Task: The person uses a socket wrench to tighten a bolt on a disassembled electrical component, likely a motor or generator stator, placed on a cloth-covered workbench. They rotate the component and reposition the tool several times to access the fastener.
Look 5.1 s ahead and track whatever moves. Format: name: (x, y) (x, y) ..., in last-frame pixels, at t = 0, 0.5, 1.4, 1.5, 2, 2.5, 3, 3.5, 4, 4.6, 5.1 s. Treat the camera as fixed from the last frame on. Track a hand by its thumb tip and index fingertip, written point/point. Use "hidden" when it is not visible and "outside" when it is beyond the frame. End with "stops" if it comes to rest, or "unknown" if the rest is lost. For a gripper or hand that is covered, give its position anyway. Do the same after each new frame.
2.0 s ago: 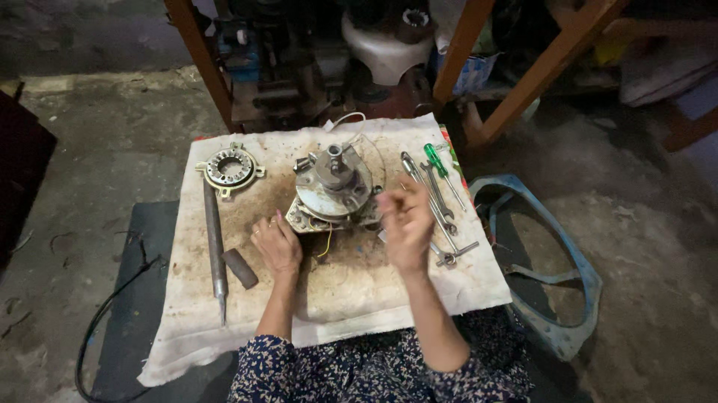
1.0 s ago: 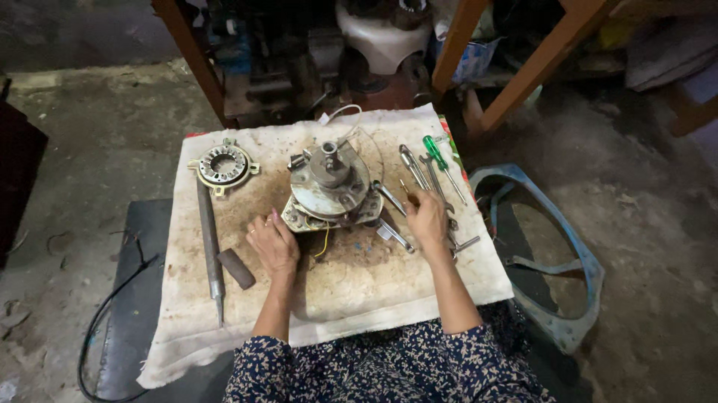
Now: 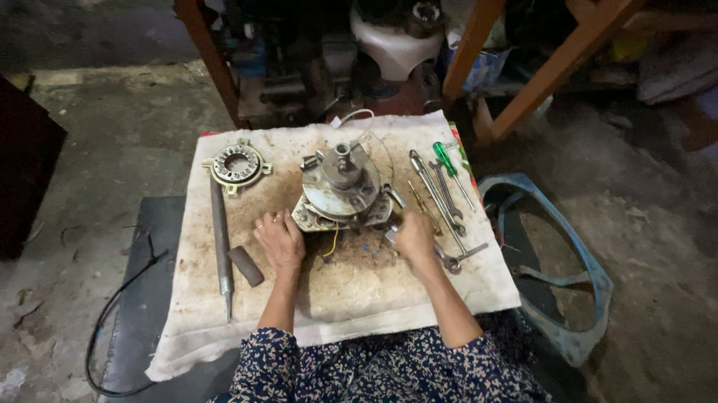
silver ring spanner: (396, 233) (394, 231) (405, 237) (429, 232) (413, 210) (386, 191) (371, 188) (390, 138) (370, 107) (382, 189) (371, 192)
left hand: (289, 213)/(287, 214) (288, 214)/(288, 211) (296, 215)/(296, 218) (298, 216)/(297, 219) (301, 218)/(299, 223) (302, 220)/(298, 220) (301, 218)/(299, 217) stops
right hand: (398, 231)/(402, 227) (396, 238)/(405, 227) (422, 250)/(418, 242) (439, 240)/(437, 231) (404, 198)/(406, 199) (376, 190)/(379, 190) (372, 185)/(372, 183) (367, 165)/(377, 171) (336, 155)/(337, 156) (376, 187)/(377, 184) (365, 187)/(367, 191)

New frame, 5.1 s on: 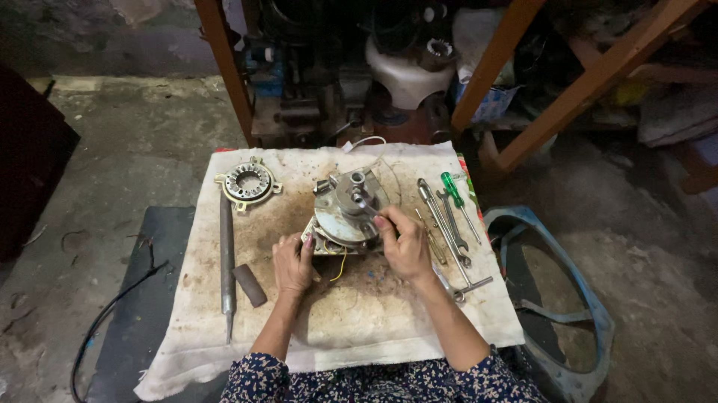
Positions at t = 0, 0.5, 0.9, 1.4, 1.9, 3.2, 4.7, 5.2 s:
silver ring spanner: (384, 222) (378, 218) (376, 218) (421, 187) (409, 169) (379, 220) (391, 168) (402, 200)
left hand: (311, 239)/(307, 236) (310, 237)/(307, 235) (311, 238)/(308, 236) (311, 239)/(309, 237) (309, 240)/(306, 236) (310, 240)/(309, 236) (330, 263)/(315, 240) (332, 261)/(314, 240)
right hand: (377, 216)/(380, 219) (372, 212)/(375, 217) (372, 211)/(380, 222) (385, 196)/(404, 197) (394, 188)/(387, 184) (368, 214)/(375, 219) (362, 208)/(375, 209) (370, 220)/(364, 223)

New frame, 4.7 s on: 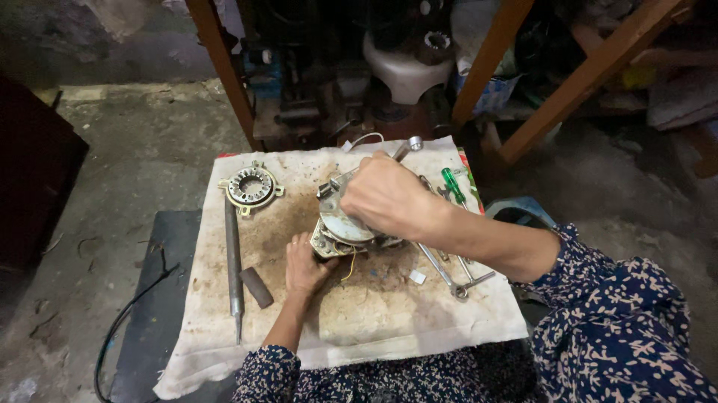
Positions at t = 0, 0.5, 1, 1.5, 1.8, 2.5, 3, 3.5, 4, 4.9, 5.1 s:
silver ring spanner: (393, 166) (405, 197) (402, 214) (381, 211) (380, 210) (423, 162) (404, 153) (423, 185) (390, 212) (387, 210) (424, 185)
right hand: (366, 206)/(379, 207) (374, 218)/(369, 222) (387, 210)/(388, 210) (373, 207)/(378, 209) (374, 202)/(378, 208) (374, 191)/(385, 189) (370, 187)/(381, 194) (387, 200)/(384, 197) (380, 210)/(386, 209) (373, 205)/(379, 207) (383, 194)/(395, 197)

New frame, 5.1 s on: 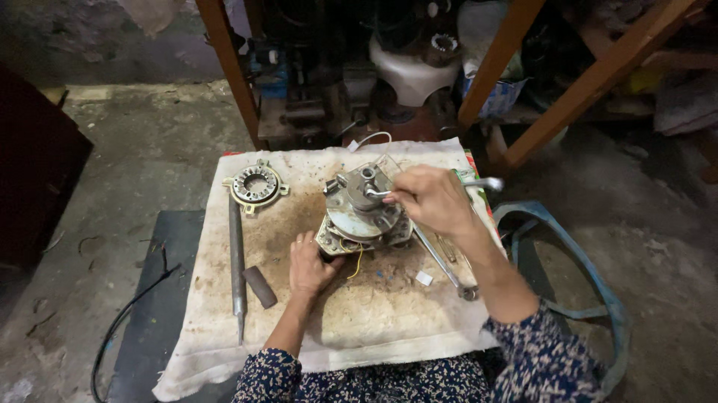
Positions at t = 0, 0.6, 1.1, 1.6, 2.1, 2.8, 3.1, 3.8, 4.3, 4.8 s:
silver ring spanner: (432, 187) (391, 156) (412, 200) (390, 209) (392, 209) (389, 210) (387, 207) (418, 159) (408, 159) (434, 180)
right hand: (390, 196)/(402, 198) (352, 198)/(357, 199) (400, 201)/(399, 195) (383, 206)/(388, 204) (383, 207)/(386, 209) (381, 205)/(386, 206) (381, 202)/(387, 203) (377, 189)/(381, 190) (376, 195)/(384, 196) (412, 198)/(410, 186)

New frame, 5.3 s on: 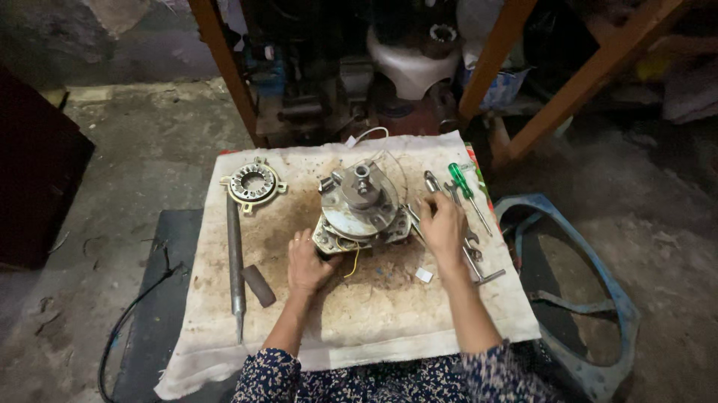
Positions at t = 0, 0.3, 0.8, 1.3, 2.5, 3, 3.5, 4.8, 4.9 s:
silver ring spanner: (426, 233) (442, 249) stops
right hand: (418, 200)/(422, 203) (358, 188)/(373, 206) (364, 191)/(374, 203) (359, 190)/(372, 203) (357, 187)/(371, 201) (366, 189)/(371, 209) (357, 199)/(374, 209) (361, 191)/(370, 203) (362, 192)/(372, 203)

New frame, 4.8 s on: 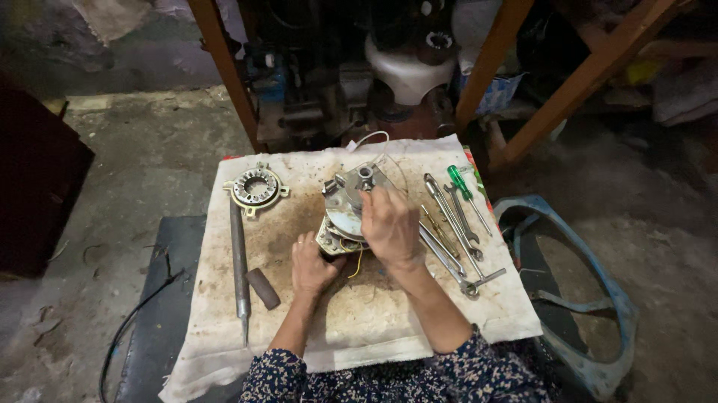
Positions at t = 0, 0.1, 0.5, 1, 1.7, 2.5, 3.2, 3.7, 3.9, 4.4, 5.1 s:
left hand: (343, 258)/(328, 239) (343, 260)/(328, 241) (344, 260)/(328, 242) (341, 260)/(325, 242) (376, 192)/(360, 200) (369, 189)/(366, 206) (368, 189)/(368, 205) (370, 188)/(360, 197) (365, 183)/(361, 189) (374, 188)/(363, 187) (372, 189)/(361, 201)
right hand: (362, 192)/(371, 203) (362, 193)/(372, 204) (366, 191)/(357, 209) (357, 197)/(358, 212) (421, 239)/(426, 230) (419, 240)/(426, 232) (420, 242)/(425, 232) (419, 237)/(427, 231) (418, 238)/(425, 229) (419, 238)/(427, 231) (424, 241)/(427, 230)

